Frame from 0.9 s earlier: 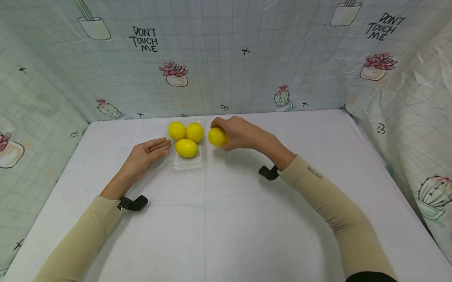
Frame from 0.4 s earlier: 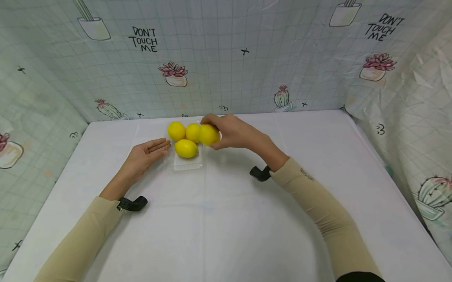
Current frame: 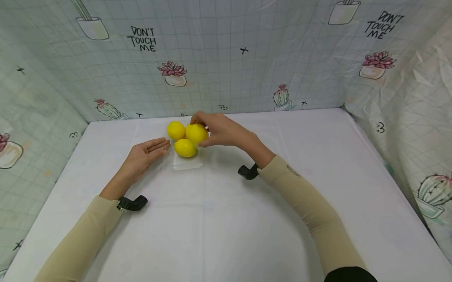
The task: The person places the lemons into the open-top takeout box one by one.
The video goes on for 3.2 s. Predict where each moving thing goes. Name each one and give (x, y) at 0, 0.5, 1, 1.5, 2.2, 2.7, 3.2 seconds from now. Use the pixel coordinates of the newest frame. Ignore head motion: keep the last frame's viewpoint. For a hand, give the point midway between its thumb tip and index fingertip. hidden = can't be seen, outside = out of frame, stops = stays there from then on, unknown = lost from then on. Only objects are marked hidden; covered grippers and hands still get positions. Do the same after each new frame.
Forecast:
yellow lemon: (197, 135) (192, 144) (191, 148) (192, 149) stops
right hand: (194, 135) (189, 147) (188, 150) (187, 150) (189, 151) (190, 148) (189, 147)

